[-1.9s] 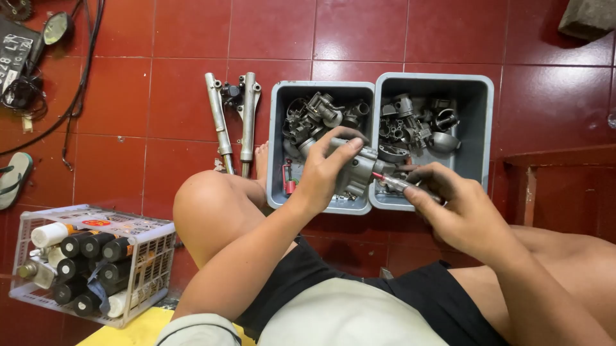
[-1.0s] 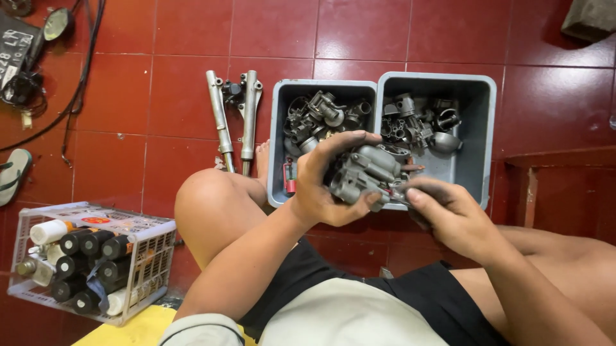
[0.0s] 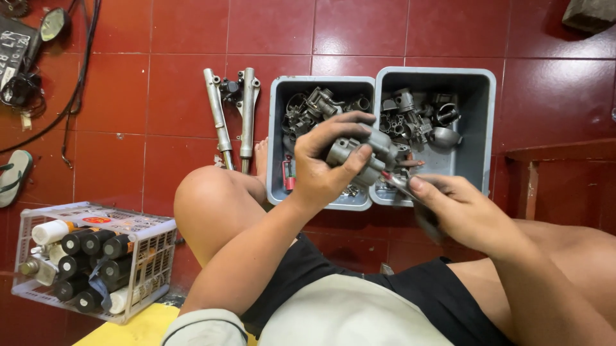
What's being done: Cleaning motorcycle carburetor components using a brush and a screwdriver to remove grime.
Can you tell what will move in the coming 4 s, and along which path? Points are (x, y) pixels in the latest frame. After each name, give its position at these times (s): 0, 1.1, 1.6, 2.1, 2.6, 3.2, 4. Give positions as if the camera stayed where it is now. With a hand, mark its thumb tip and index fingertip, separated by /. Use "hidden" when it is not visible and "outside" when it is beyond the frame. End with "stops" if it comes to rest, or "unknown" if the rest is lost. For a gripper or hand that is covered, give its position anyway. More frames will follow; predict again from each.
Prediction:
grey metal carburetor body: (361, 157) (353, 153) (352, 152) (354, 154) (333, 135) (346, 148) (348, 150)
screwdriver with clear handle and red collar: (401, 185) (400, 179) (397, 181) (400, 183) (442, 160) (438, 163) (413, 173)
left hand: (368, 148)/(367, 135) (360, 132)/(359, 127) (361, 131)/(360, 126) (368, 136)/(365, 129) (311, 103)/(322, 110) (323, 109)/(355, 116) (348, 126)/(359, 125)
right hand: (413, 180)/(414, 209) (396, 198)/(403, 163) (417, 175)/(410, 210) (417, 179)/(410, 205) (460, 163)/(447, 162) (460, 173)/(458, 162) (424, 185)/(429, 171)

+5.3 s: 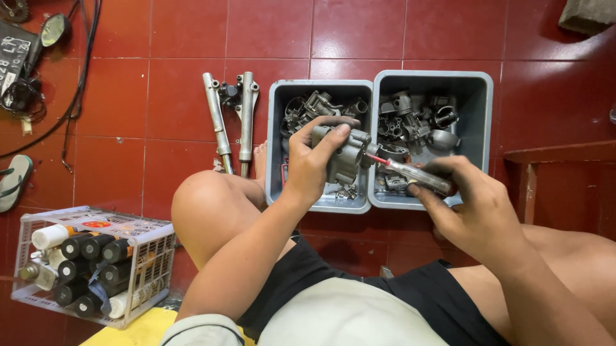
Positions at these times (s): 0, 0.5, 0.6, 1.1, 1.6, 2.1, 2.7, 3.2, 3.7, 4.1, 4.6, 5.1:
grey metal carburetor body: (344, 153) (346, 153) (346, 153) (348, 156) (347, 156) (348, 157) (359, 171) (362, 171) (353, 158) stops
screwdriver with clear handle and red collar: (406, 171) (406, 175) (409, 173) (418, 169) (418, 169) (421, 173) (464, 180) (454, 186) (434, 182) (423, 176) (413, 189) (407, 178)
left hand: (346, 126)/(354, 127) (347, 129)/(356, 129) (345, 129)/(355, 128) (343, 125)/(352, 127) (348, 131)/(357, 133) (350, 130)/(360, 130) (342, 129)/(376, 140) (347, 136)/(377, 141) (352, 140)/(362, 135) (357, 143)/(365, 141) (365, 151)/(369, 146) (363, 145)/(367, 144)
right hand: (413, 195)/(425, 177) (421, 185)/(420, 187) (429, 185)/(430, 188) (437, 186)/(449, 172) (426, 185)/(442, 169) (436, 183)/(440, 182) (479, 192)/(500, 175) (464, 198)/(482, 178) (437, 196)/(446, 183) (425, 185)/(432, 172) (419, 198)/(405, 198) (413, 193)/(405, 169)

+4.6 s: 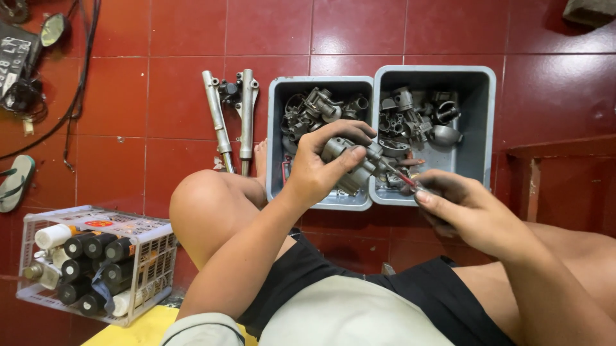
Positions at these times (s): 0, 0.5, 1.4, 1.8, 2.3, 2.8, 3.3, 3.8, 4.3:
grey metal carburetor body: (353, 161) (354, 159) (353, 167) (354, 162) (355, 169) (362, 172) (367, 166) (389, 176) (408, 145)
screwdriver with clear handle and red collar: (414, 185) (408, 175) (408, 182) (401, 169) (409, 185) (407, 183) (407, 175) (443, 165) (475, 172)
left hand: (364, 148)/(369, 143) (362, 141)/(367, 141) (360, 152)/(365, 148) (361, 144)/(367, 139) (369, 162)/(369, 154) (367, 158)/(371, 155) (367, 142)/(377, 143) (378, 132)/(403, 148) (389, 116)/(406, 122)
right hand: (420, 194)/(406, 195) (413, 190)/(405, 166) (413, 196)/(406, 177) (407, 178)/(408, 168) (416, 188)/(405, 191) (405, 187)/(400, 201) (408, 183)/(398, 188) (448, 174)/(439, 179) (470, 183)/(465, 170)

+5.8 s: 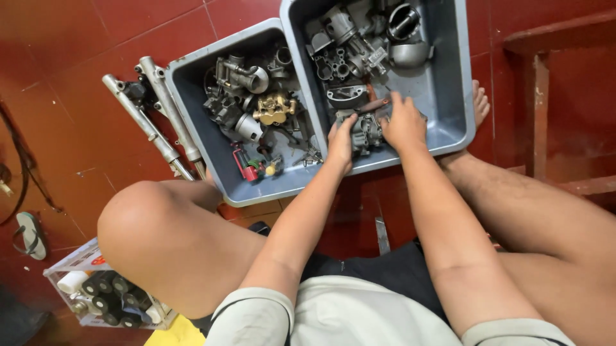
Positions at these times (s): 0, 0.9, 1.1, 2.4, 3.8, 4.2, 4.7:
grey metal carburetor body: (362, 132) (348, 138) (281, 201) (285, 231) (356, 133) (345, 132) (273, 231)
paintbrush with bright orange handle: (372, 94) (445, 72) (406, 107) (346, 231) (400, 103) stops
grimy brown paintbrush with orange tip: (372, 106) (372, 106) (372, 106) (372, 106) (371, 118) (405, 57) (349, 235)
left hand: (356, 112)/(347, 114) (327, 116)/(344, 118) (250, 167)/(279, 166) (255, 198)/(279, 200) (351, 113)/(344, 115) (316, 110)/(326, 113) (228, 205)/(264, 178)
right hand: (382, 120)/(392, 98) (409, 96)/(419, 76) (361, 167)/(367, 132) (309, 247)/(312, 222) (368, 119)/(378, 105) (418, 35)/(426, 34) (345, 231)/(349, 215)

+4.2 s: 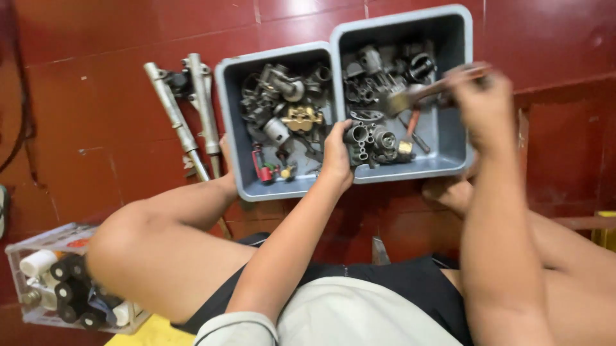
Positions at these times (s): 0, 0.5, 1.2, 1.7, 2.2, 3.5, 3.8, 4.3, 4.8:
grey metal carburetor body: (370, 144) (317, 199) (312, 205) (339, 210) (337, 201) (323, 186) (322, 195) stops
grimy brown paintbrush with orange tip: (435, 88) (401, 195) (383, 201) (400, 211) (380, 216) (379, 200) (368, 202) (372, 202) (383, 185)
left hand: (349, 121)/(356, 125) (296, 162)/(317, 153) (300, 170)/(312, 181) (317, 174)/(334, 177) (315, 167)/(332, 164) (309, 167)/(305, 146) (308, 171)/(325, 154) (298, 167)/(304, 144) (305, 166)/(325, 164)
right hand: (449, 74)/(453, 75) (397, 193)/(406, 176) (346, 207)/(361, 199) (355, 195)/(370, 202) (337, 201)/(348, 202) (338, 203)/(334, 189) (340, 214)/(350, 207) (335, 210)/(344, 208) (342, 192)/(349, 188)

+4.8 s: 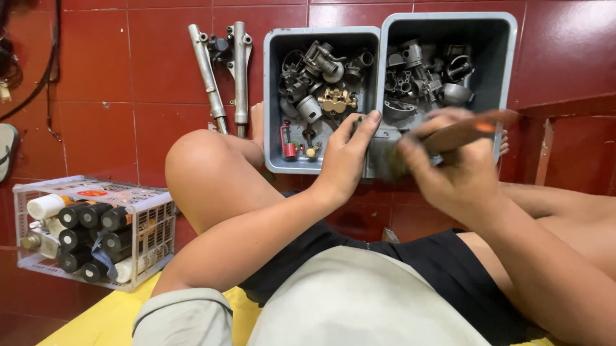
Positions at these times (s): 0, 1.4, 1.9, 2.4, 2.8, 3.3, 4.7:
grey metal carburetor body: (382, 151) (382, 146) (381, 149) (380, 142) (380, 141) (376, 134) (370, 128)
grimy brown paintbrush with orange tip: (448, 138) (438, 132) (454, 126) (437, 140) (441, 135) (446, 131) (475, 111)
left hand: (374, 114)/(381, 124) (357, 104)/(384, 115) (370, 108)/(388, 124) (368, 105)/(357, 106) (369, 101)/(381, 109) (377, 107)/(378, 106) (356, 99)/(369, 96)
right hand: (405, 144)/(412, 141) (398, 141)/(408, 154) (410, 143)/(413, 153) (403, 151)/(408, 153) (405, 145)/(411, 134) (407, 139)/(411, 141) (438, 116)/(443, 116)

